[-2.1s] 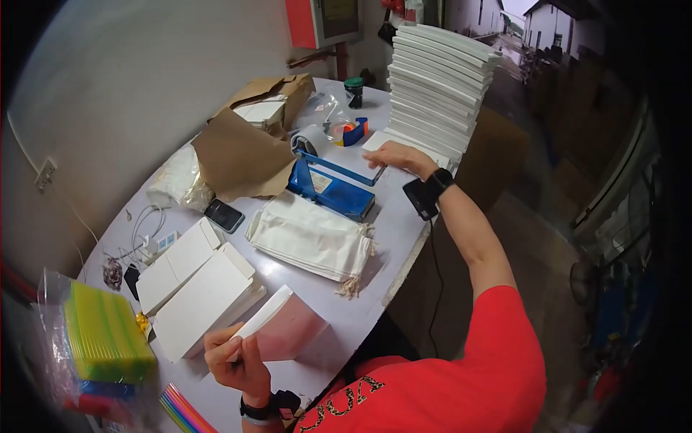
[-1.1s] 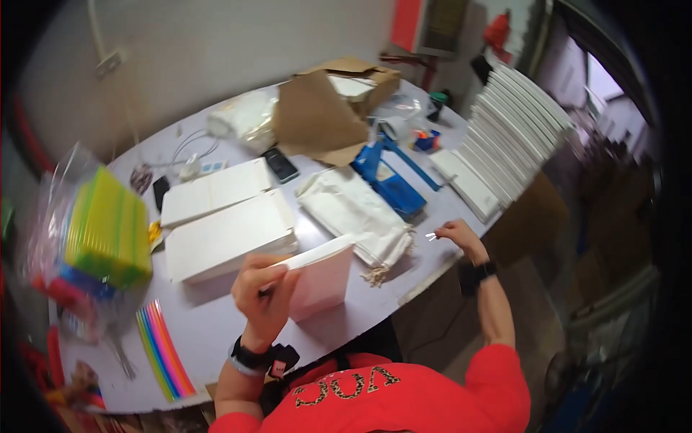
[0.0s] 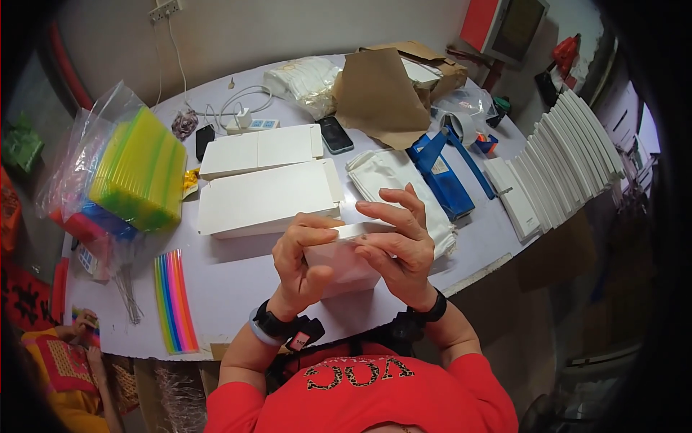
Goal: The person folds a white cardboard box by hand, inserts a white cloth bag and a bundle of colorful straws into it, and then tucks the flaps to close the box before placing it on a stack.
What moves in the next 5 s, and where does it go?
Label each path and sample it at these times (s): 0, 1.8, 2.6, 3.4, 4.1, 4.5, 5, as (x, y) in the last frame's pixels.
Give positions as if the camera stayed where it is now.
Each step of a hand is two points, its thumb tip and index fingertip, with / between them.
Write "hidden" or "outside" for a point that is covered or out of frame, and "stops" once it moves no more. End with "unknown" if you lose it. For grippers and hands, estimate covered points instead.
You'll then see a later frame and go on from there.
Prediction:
white cardboard box: (346, 260) (350, 285) (487, 218) (512, 195) (511, 191) (516, 195) (516, 195)
left hand: (337, 247)/(330, 237) (347, 280)/(346, 261) (401, 232)/(408, 224) (340, 253)/(342, 255) (263, 219)/(244, 199) unknown
right hand: (356, 251)/(361, 245) (360, 296)/(359, 257) (518, 290)/(509, 288) (535, 221)/(534, 227) (526, 209)/(528, 200) (418, 234)/(417, 223) (315, 181)/(324, 166)

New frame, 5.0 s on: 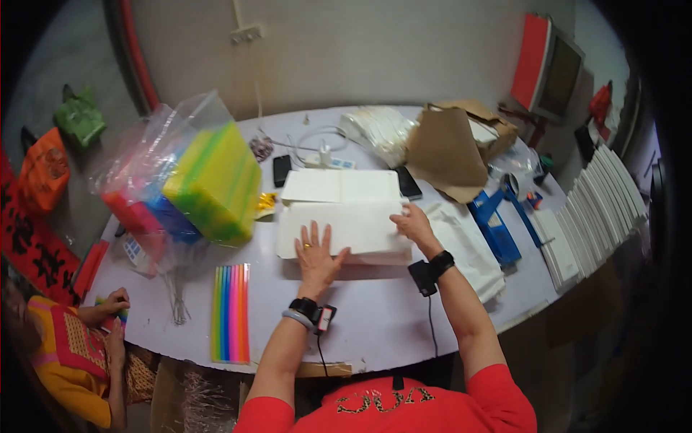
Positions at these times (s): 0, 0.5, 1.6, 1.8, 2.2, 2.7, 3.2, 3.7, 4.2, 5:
white cardboard box: (344, 228) (348, 224) (382, 380) (387, 385) (384, 382) (375, 329) (370, 326) (368, 337) (398, 284) (386, 297)
left hand: (347, 248)/(326, 225) (356, 248)/(336, 225) (376, 386)/(376, 362) (383, 390)/(381, 369) (376, 382)/(371, 374) (377, 304)/(369, 305) (362, 341)/(366, 314) (346, 334)/(343, 321) (357, 311)/(349, 305) (333, 270)/(317, 263)
right hand: (390, 221)/(398, 209) (388, 204)/(390, 201) (426, 364)/(417, 362) (425, 371)/(417, 368) (418, 362)/(413, 360) (371, 342)/(383, 304) (369, 334)/(380, 303) (404, 314)/(413, 292) (452, 263)/(466, 225) (435, 273)/(440, 250)

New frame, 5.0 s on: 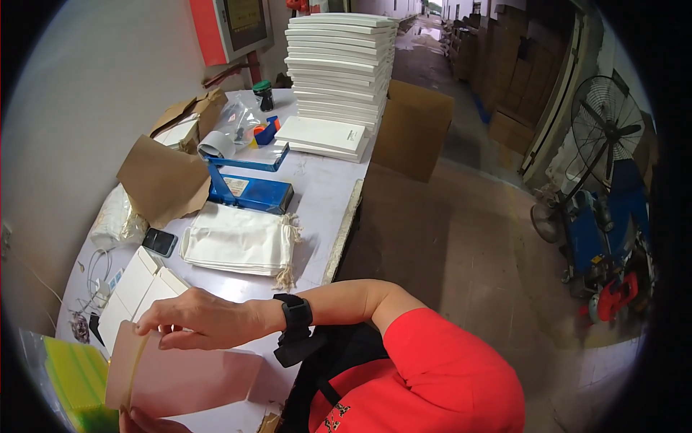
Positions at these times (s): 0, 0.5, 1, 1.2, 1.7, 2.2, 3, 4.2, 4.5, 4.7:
white cardboard box: (189, 376) (189, 358) (201, 358) (190, 367) (175, 374) (170, 370) (184, 374) (209, 370) (207, 368) (203, 369)
left hand: (130, 407)/(128, 408) (125, 383)/(122, 380) (141, 385)/(131, 379) (140, 395)/(133, 392) (146, 382)/(138, 378) (144, 377)/(138, 372) (172, 395)/(161, 395) (157, 396)/(146, 393) (158, 400)/(155, 400) (158, 401)/(154, 401)
right hand: (169, 339)/(145, 325) (154, 321)/(145, 314) (171, 337)/(165, 326) (166, 350)/(158, 338) (168, 334)/(162, 328) (167, 329)/(165, 322) (190, 346)/(175, 337) (265, 145)/(274, 146) (280, 145)/(292, 146) (284, 152)/(294, 153)

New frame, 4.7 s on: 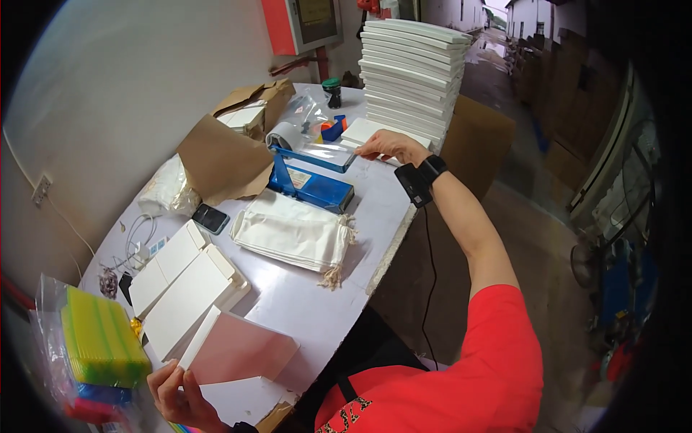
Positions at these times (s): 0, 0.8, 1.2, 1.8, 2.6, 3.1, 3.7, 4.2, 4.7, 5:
white cardboard box: (236, 349) (226, 335) (220, 351) (222, 355) (228, 354) (223, 344) (220, 358) (227, 353) (229, 347) (225, 361)
strip of clear tape: (341, 150) (337, 217) (214, 350) (194, 337) (197, 338) (212, 374) (191, 336) (193, 336) (195, 331) hidden
left hand: (181, 370)/(177, 370) (187, 351)/(178, 348) (189, 343)/(178, 339) (190, 348)/(183, 340) (208, 350)/(190, 346) (184, 333)/(178, 329) (175, 369)/(180, 341) (211, 350)/(187, 340) (210, 341)/(186, 337) (214, 351)/(194, 351)
right hand: (353, 153)/(362, 155) (346, 219)/(348, 222) (234, 349)/(228, 343) (214, 334)/(209, 327) (211, 328)/(209, 321) (222, 360)/(216, 353) (209, 332)/(205, 325) (207, 328)/(206, 321) (206, 320)/(205, 314) (218, 323)/(207, 317)

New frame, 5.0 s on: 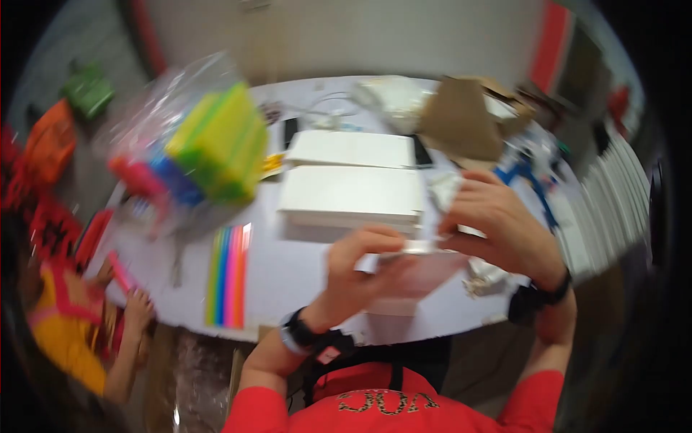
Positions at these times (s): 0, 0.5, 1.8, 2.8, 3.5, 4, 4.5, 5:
white cardboard box: (405, 276) (415, 314) (424, 305) (297, 302) (329, 302) (398, 304) stops
pack of colorful straws: (228, 275) (228, 275) (228, 275) (228, 275) (211, 239) (462, 287) (484, 342) (486, 340)
white cloth drawstring bag: (465, 211) (465, 211) (465, 211) (465, 211) (465, 211) (465, 211) (465, 211) (488, 232)
left hand: (410, 260)/(400, 245) (435, 298)/(420, 295) (422, 294)/(420, 286) (210, 266)/(193, 253) (200, 253)/(193, 244) (414, 224)/(411, 228) (444, 195)/(441, 190) (431, 187)/(430, 182)
right hand: (450, 246)/(452, 235) (477, 285)/(456, 225) (446, 305)/(452, 282) (328, 339)/(312, 320) (370, 340)/(363, 314) (467, 310)/(459, 302) (493, 351)/(488, 344) (495, 348)/(489, 343)

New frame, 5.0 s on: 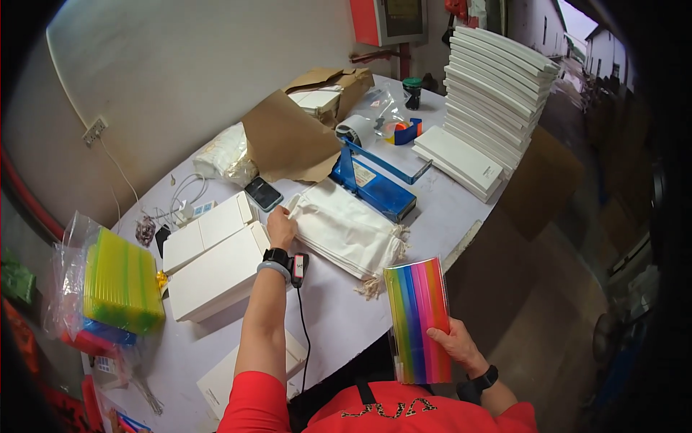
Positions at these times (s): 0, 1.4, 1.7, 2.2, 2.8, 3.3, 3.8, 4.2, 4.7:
white cardboard box: (247, 370) (247, 370) (247, 370) (247, 370) (247, 370) (227, 373) (234, 370) (222, 376) (185, 399)
pack of colorful straws: (418, 322) (326, 319) (318, 351) (313, 389) (326, 380) (351, 310) (341, 310) (296, 314) (247, 243)
white cloth drawstring bag: (342, 234) (237, 349) (244, 371) (262, 400) (281, 397) (289, 324) (290, 341) hidden hidden
left hand: (288, 218)/(285, 213) (248, 309)/(257, 306) (255, 350)/(259, 346) (270, 386)/(270, 378) (285, 381)/(288, 376) (271, 388)/(238, 354) (275, 393)/(245, 357) (254, 379)/(233, 347) (238, 361)/(221, 319)
right hand: (428, 328)/(423, 323) (339, 318)/(341, 307) (316, 347)/(325, 340) (309, 386)/(305, 366) (295, 383)/(308, 368) (307, 307)/(332, 297) (296, 320)/(317, 307) (259, 338)/(262, 322) (241, 203)/(209, 147)

